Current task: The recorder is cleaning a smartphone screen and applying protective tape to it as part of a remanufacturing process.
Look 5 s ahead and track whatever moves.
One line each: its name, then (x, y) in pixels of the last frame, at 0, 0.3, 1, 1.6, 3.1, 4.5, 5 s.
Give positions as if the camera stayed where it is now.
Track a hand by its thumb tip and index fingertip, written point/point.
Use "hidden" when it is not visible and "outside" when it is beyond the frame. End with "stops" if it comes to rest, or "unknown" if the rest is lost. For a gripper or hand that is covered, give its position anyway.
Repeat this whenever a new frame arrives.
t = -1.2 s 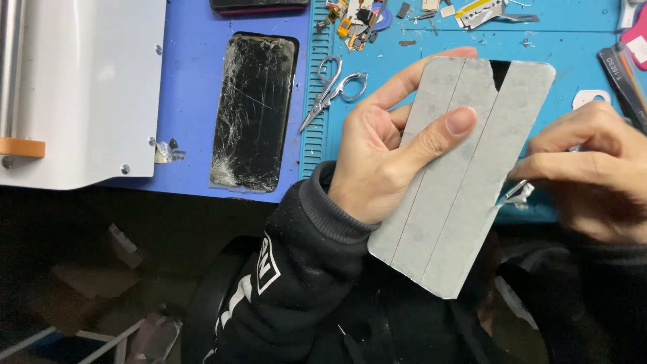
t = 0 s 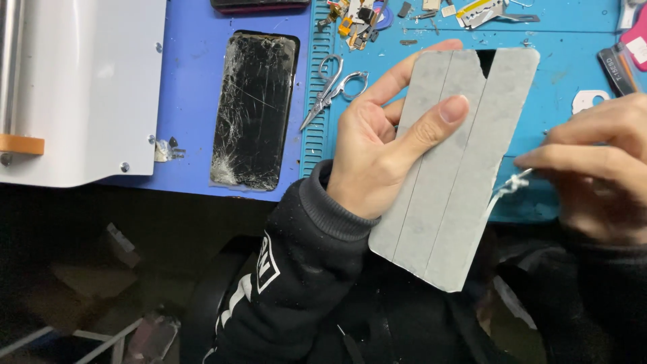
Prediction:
phone screen covered in grey tape: (455, 167) (453, 163) (467, 150) (450, 142) (437, 121) (412, 106) (404, 103)
metal scalpel: (526, 174) (567, 169) (520, 178) (555, 143) (518, 190) (510, 176) (599, 94)
left hand: (458, 114)/(452, 56) (456, 113)/(442, 52) (477, 135)/(448, 51) (459, 120)/(429, 48) (448, 100)/(404, 37) (406, 75)/(357, 37) (394, 70)/(342, 38)
right hand: (549, 163)/(525, 156) (580, 170)/(558, 150) (527, 160)/(520, 159) (581, 144)/(552, 137) (522, 166)/(517, 168) (545, 171)/(516, 162) (579, 142)/(578, 120)

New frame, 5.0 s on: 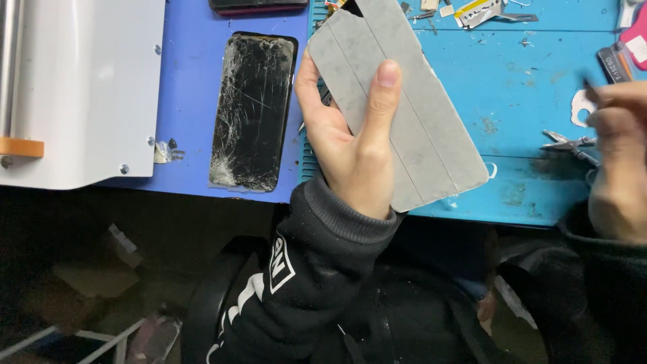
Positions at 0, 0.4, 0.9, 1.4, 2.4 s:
phone screen covered in grey tape: (400, 106) (406, 109) (406, 110) (557, 139) (557, 139)
metal scalpel: (592, 95) (547, 157) (540, 154) stops
left hand: (390, 74)/(339, 43) (405, 80)/(333, 39) (414, 90)/(330, 37) (437, 188)/(357, 57) (537, 204)/(602, 187)
right hand: (574, 142)/(572, 121) (525, 172)/(534, 127) (552, 178)/(551, 173) (612, 182)/(609, 168) (508, 190)/(469, 172)

